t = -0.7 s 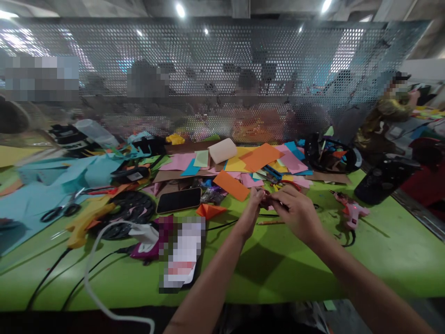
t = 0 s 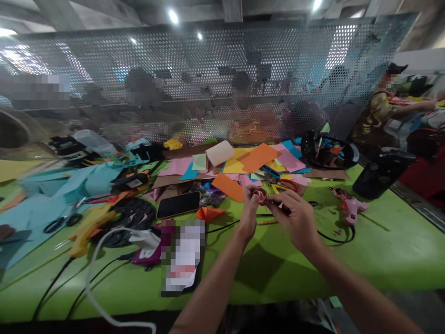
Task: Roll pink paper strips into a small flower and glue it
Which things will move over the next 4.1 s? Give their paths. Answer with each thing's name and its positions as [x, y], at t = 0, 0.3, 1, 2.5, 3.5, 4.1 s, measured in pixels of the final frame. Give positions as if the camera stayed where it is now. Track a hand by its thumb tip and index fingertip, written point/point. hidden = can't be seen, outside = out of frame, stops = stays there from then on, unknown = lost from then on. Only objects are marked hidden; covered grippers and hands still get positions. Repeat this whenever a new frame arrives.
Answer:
small rolled pink paper flower: [261, 197] [262, 197] [263, 203] [266, 206] [265, 206] [263, 195]
left hand: [256, 193]/[257, 193] [258, 198]/[260, 194] [266, 205]/[264, 197] [275, 212]/[268, 200] [273, 208]/[267, 201] [262, 198]/[262, 198]
right hand: [269, 202]/[265, 202] [269, 201]/[267, 203] [272, 202]/[270, 205] [282, 200]/[276, 203] [273, 198]/[266, 197] [267, 190]/[267, 192]

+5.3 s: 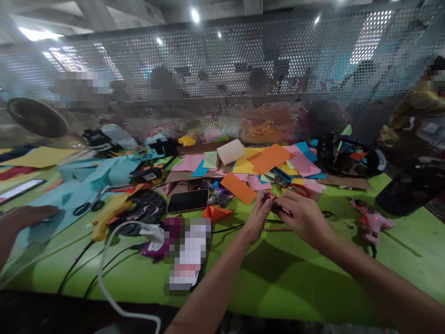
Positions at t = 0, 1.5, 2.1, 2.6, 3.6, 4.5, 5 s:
small rolled pink paper flower: [270, 198] [264, 197] [259, 192] [259, 192] [261, 194] stops
pink hot glue gun: [373, 221] [373, 221] [378, 220] [387, 209] [300, 200] stops
left hand: [271, 198]/[273, 200] [269, 197]/[268, 197] [263, 195]/[261, 193] [263, 197]/[261, 193] [264, 195]/[263, 194] stops
right hand: [274, 208]/[271, 210] [279, 212]/[272, 204] [366, 216]/[379, 219] [372, 218]/[392, 210] [297, 213]/[289, 201] [297, 214]/[294, 208] [297, 214]/[296, 213]

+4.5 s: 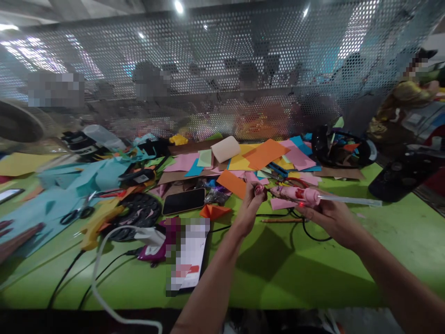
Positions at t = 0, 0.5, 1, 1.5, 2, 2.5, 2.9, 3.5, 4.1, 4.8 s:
right hand: [296, 207]/[292, 201] [296, 206]/[295, 206] [295, 206]/[294, 207] [295, 207]/[294, 205] [297, 209]/[296, 207] [297, 204]/[300, 209] [299, 206]/[301, 209] [297, 206]/[300, 209] [299, 210]/[299, 210] [298, 211]/[302, 213]

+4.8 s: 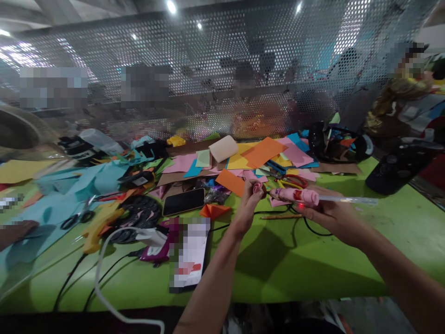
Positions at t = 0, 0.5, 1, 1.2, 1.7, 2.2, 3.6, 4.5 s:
small rolled pink paper flower: [258, 187] [255, 186] [256, 187] [259, 187] [264, 186] [266, 189] [261, 191] [264, 196]
pink hot glue gun: [298, 196] [373, 187] [362, 206] [367, 205] stops
left hand: [262, 191]/[261, 188] [260, 185]/[253, 181] [262, 189]/[258, 186] [264, 189]/[261, 186] [264, 188]/[266, 189] unknown
right hand: [297, 206]/[300, 208] [359, 190]/[363, 202] [360, 201]/[366, 211] [300, 201]/[292, 198] [270, 199]/[266, 201] [271, 199]/[270, 205] [274, 198]/[267, 199] [274, 199]/[272, 201]

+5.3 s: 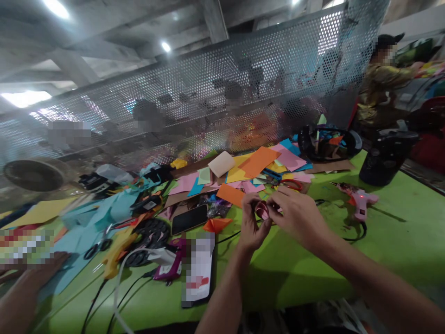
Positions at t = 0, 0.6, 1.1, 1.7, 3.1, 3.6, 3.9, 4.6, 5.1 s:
small rolled pink paper flower: [261, 212] [261, 214] [261, 213] [262, 212] [258, 206] [253, 198] [256, 196] [261, 200] [261, 199]
left hand: [271, 219]/[261, 202] [269, 221]/[261, 203] [270, 221]/[261, 201] [269, 217]/[262, 201] [261, 210]/[257, 201] [245, 194]/[252, 195] [256, 197]/[259, 194] [263, 199]/[266, 199] [260, 198]/[266, 200]
right hand: [272, 205]/[271, 207] [267, 206]/[270, 209] [268, 202]/[267, 202] [268, 201]/[268, 203] [265, 202]/[266, 205] [265, 198]/[260, 199] [264, 201]/[260, 202] [266, 203]/[266, 206] [266, 203]/[263, 205]

